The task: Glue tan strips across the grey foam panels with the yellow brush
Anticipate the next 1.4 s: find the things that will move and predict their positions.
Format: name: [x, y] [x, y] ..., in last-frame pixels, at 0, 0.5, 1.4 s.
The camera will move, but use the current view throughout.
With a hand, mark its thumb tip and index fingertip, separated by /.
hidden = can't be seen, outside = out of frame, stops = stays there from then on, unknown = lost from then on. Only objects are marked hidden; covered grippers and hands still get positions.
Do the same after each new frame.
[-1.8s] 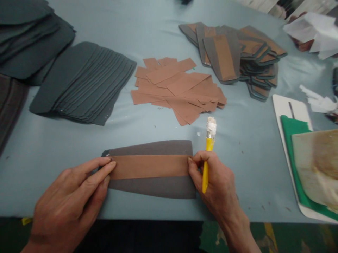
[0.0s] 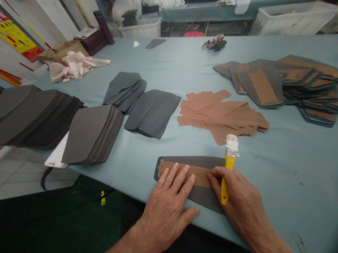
yellow glue brush: [229, 166] [233, 168] [255, 200]
left hand: [195, 208]/[194, 177] [189, 203]/[189, 174] [182, 194]/[187, 175]
right hand: [213, 175]/[212, 176] [217, 178]/[218, 179] [236, 202]/[233, 196]

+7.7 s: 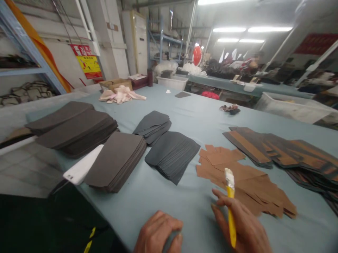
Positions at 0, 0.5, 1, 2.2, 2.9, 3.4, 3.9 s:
yellow glue brush: [231, 202] [218, 206] [206, 210] [224, 214] [192, 235] [182, 218] outside
dark green-grey panel: [165, 149] [165, 149] [165, 149] [163, 175] outside outside outside
left hand: [174, 234]/[182, 236] [147, 227]/[155, 226] [124, 187]/[128, 178] [152, 213]/[160, 214] outside outside [157, 223]/[163, 225]

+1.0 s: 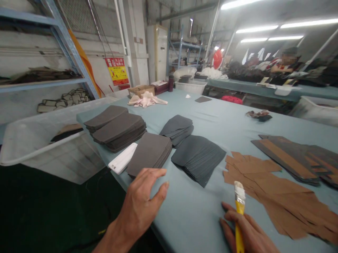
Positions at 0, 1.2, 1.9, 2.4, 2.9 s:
yellow glue brush: [240, 214] [263, 221] [229, 234] [213, 217] outside
dark green-grey panel: [190, 153] [194, 173] outside outside outside
left hand: [164, 178]/[167, 171] [185, 207]/[192, 209] outside outside [193, 215]/[197, 219]
right hand: [225, 223]/[226, 219] [243, 221]/[243, 220] [226, 241]/[223, 250] [208, 227]/[205, 226] outside

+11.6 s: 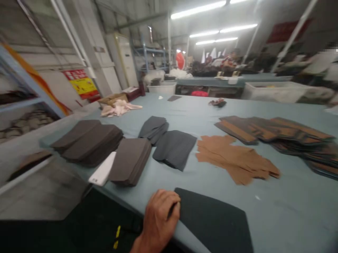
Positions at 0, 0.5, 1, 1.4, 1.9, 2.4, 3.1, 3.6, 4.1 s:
yellow glue brush: hidden hidden hidden [159, 158] [156, 151] [149, 157] [139, 165] [146, 159] hidden
left hand: [174, 201]/[180, 202] [162, 214]/[166, 212] [113, 176]/[117, 172] [121, 164]/[128, 162] [124, 165]/[129, 164] [124, 167]/[130, 166] [122, 169]/[130, 166] stops

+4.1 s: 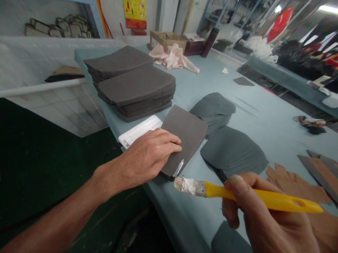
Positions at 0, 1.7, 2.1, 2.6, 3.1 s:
yellow glue brush: hidden hidden [245, 168] [249, 149] [250, 134]

